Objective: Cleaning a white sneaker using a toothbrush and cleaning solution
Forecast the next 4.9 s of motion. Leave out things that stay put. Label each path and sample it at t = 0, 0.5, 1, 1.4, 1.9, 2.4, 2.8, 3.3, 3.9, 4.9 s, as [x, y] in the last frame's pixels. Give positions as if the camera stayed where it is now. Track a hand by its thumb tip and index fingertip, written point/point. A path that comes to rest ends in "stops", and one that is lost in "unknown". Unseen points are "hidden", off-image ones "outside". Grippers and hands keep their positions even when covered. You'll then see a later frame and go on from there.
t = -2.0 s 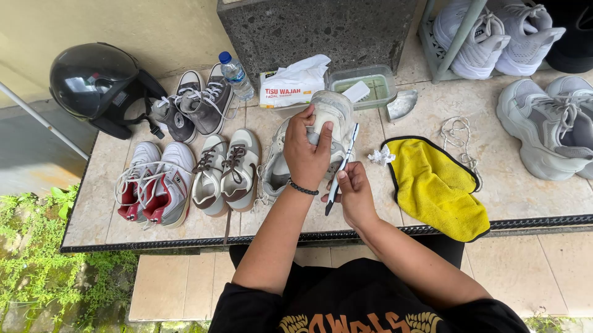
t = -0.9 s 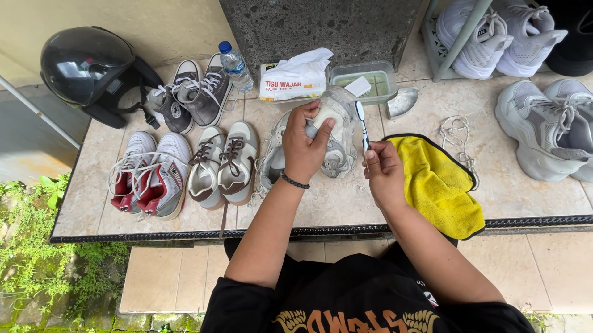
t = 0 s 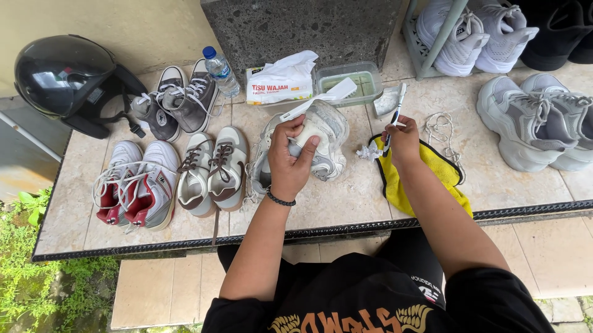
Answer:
white and gray laceless sneaker: [324, 142] [327, 140] [319, 137] [314, 136] [313, 137] [315, 143] [326, 152] [326, 154] [327, 154] [324, 143]
black and white toothbrush: [396, 117] [392, 99] hidden hidden hidden [380, 138] stops
white facial tissue: [291, 67] [291, 67] [291, 67] [285, 68] [268, 55] [289, 89] [301, 112] [342, 132] [341, 131] [318, 101]
left hand: [316, 137]/[301, 135] [321, 144]/[307, 141] [315, 145]/[302, 141] [308, 147]/[296, 144] [307, 148]/[294, 145] [310, 148]/[297, 141] [320, 150]/[304, 144] [321, 155]/[306, 148] [319, 149]/[305, 146] [316, 151]/[302, 145]
right hand: [390, 125]/[396, 119] [385, 112]/[393, 105] [351, 79]/[354, 71] [298, 64]/[302, 61] [279, 20]/[283, 25] [305, 81]/[311, 74] [298, 130]/[294, 100] [303, 126]/[305, 129] [312, 117]/[312, 124] [325, 66]/[328, 70]

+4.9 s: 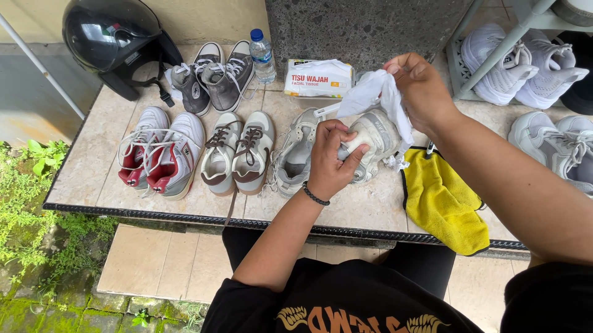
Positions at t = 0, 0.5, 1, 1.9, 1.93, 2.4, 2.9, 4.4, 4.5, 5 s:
white and gray laceless sneaker: [374, 141] [365, 155] [383, 145] [365, 156] [365, 156] [375, 142] [378, 130] [368, 134] [367, 132] [363, 137]
white facial tissue: [380, 97] [371, 127] [396, 105] [370, 125] [370, 125] [393, 122] [405, 131] [421, 103] [406, 129] [418, 109]
left hand: [365, 147]/[351, 139] [361, 142]/[348, 138] [378, 149]/[363, 140] [363, 134]/[346, 132] [363, 134]/[347, 133] [371, 135]/[359, 130] [377, 138]/[367, 128] [368, 132]/[365, 114] [364, 132]/[361, 115] [367, 135]/[354, 120]
right hand: [386, 65]/[389, 69] [371, 116]/[357, 108] [385, 92]/[380, 94] [361, 133]/[361, 125] [363, 133]/[362, 125] [386, 134]/[388, 126] [379, 147]/[382, 144] [382, 131]/[387, 132] [375, 144]/[378, 145] [377, 132]/[387, 131]

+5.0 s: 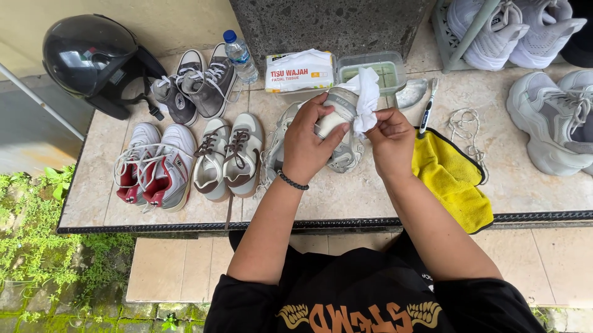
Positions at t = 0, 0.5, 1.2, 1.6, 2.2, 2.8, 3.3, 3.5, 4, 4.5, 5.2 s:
white and gray laceless sneaker: [342, 128] [341, 128] [347, 132] [351, 149] [364, 162] [368, 153] [371, 151] [375, 144] [370, 142] [358, 135] [336, 138]
white facial tissue: [366, 100] [372, 99] [370, 99] [352, 128] [371, 136] [369, 117] [367, 111] [378, 105] [379, 103] [383, 102] [371, 111]
left hand: [345, 125]/[330, 112] [341, 123]/[326, 112] [352, 128]/[339, 114] [359, 149]/[352, 127] [358, 171]/[357, 154] [362, 149]/[363, 131] [350, 126]/[353, 109] [347, 122]/[353, 105] [344, 120]/[350, 103] [333, 115]/[334, 103] [333, 136]/[319, 107]
right hand: [360, 119]/[370, 117] [369, 114]/[379, 115] [367, 116]/[378, 115] [360, 132]/[364, 123] [378, 141]/[372, 131] [382, 125]/[377, 121] [374, 135]/[377, 130] [389, 117]/[389, 110] [384, 107]/[388, 102] [376, 109]/[376, 91] [359, 106]/[360, 107]

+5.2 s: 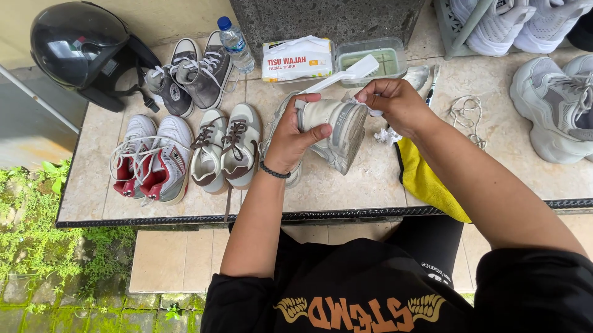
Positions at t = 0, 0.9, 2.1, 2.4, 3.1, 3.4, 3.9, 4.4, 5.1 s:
white and gray laceless sneaker: [334, 130] [350, 117] [336, 110] [334, 113] [341, 116] [338, 112] [339, 139] [347, 157] [347, 157]
black and white toothbrush: [431, 91] [431, 91] [431, 91] [431, 91] [452, 74] [377, 133] [377, 155] [369, 163] [364, 149]
white facial tissue: [369, 102] [362, 87] [372, 153] [378, 167] [371, 170] stops
left hand: [331, 127]/[316, 98] [347, 102]/[324, 92] [329, 100]/[302, 95] [323, 104]/[301, 99] [329, 113]/[319, 93] [346, 120]/[315, 95] [326, 105]/[304, 89] [335, 112]/[323, 104] [344, 138]/[337, 120]
right hand: [357, 96]/[358, 96] [365, 95]/[368, 86] [369, 157]/[368, 151] [381, 152]/[381, 151] [446, 93]/[453, 85] [385, 145]/[383, 140] [390, 163]/[385, 156] [388, 169]/[386, 159] [388, 161]/[385, 148]

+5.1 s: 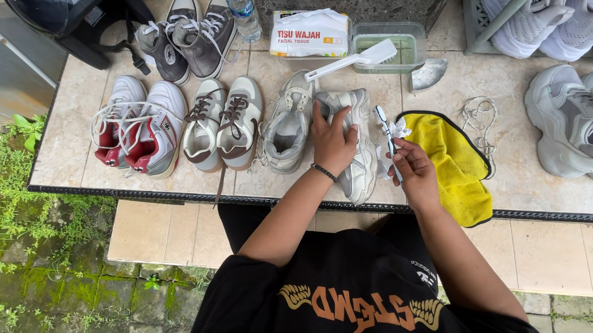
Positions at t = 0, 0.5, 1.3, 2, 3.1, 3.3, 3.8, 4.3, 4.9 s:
white and gray laceless sneaker: [354, 146] [353, 146] [350, 147] [346, 133] stops
black and white toothbrush: [390, 144] [374, 122] [377, 153] [382, 155] [377, 126] [378, 146] [376, 146] [375, 134] [380, 135]
left hand: [354, 126]/[348, 106] [350, 132]/[345, 107] [348, 134]/[341, 107] [377, 162]/[363, 149] [375, 169]/[369, 161] [379, 171]/[371, 162] stops
right hand: [396, 155]/[394, 141] [381, 135]/[378, 120] [386, 171]/[383, 156] [391, 170]/[387, 155] [390, 138]/[381, 125] [392, 160]/[383, 148] [392, 165]/[383, 149] [387, 150]/[380, 134] [390, 151]/[385, 136]

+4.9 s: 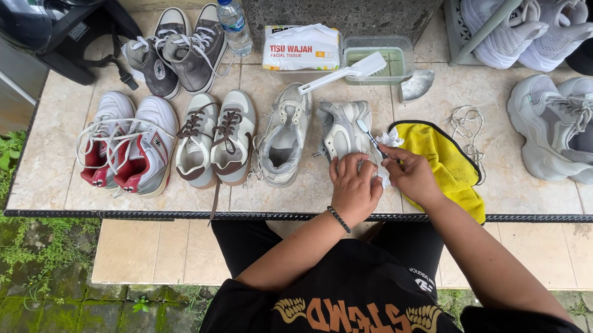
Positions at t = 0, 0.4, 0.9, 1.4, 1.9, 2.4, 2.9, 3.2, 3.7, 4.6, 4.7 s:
black and white toothbrush: [379, 146] [380, 128] [381, 128] [380, 143] [384, 145] [384, 134] [395, 119] [379, 156] [381, 164] [378, 149] [376, 142]
right hand: [387, 162]/[382, 146] [386, 143]/[382, 128] [388, 140]/[383, 127] [390, 159]/[384, 144] [393, 161]/[387, 145] [398, 152]/[390, 138] [404, 134]/[398, 119] [389, 172]/[384, 156] [392, 183]/[386, 164] [388, 163]/[381, 147] [384, 156]/[379, 140]

